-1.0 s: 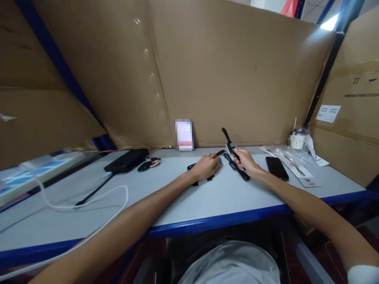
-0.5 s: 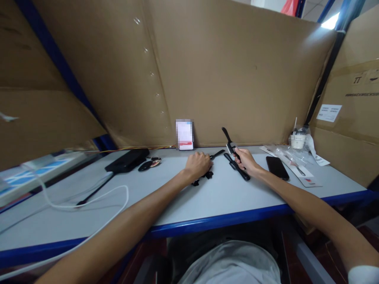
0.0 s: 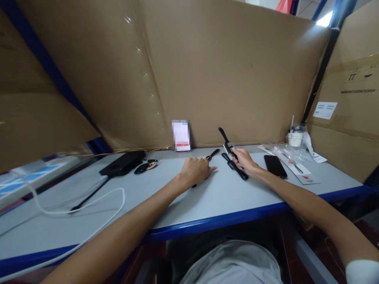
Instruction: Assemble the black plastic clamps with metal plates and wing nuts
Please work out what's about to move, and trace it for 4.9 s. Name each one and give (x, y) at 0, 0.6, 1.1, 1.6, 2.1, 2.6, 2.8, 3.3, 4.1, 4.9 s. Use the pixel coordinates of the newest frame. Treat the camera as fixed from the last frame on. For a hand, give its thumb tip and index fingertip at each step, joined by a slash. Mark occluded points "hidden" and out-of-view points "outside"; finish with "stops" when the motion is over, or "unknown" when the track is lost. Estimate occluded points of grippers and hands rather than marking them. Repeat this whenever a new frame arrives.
left hand: (216, 166)/(205, 164) (218, 167)/(209, 166) (219, 169)/(212, 165) (220, 168)/(214, 167) (221, 169)/(207, 168) (214, 168)/(212, 167) (210, 168)/(213, 164) (226, 161)/(220, 161) (222, 156)/(218, 155) (226, 158)/(220, 162)

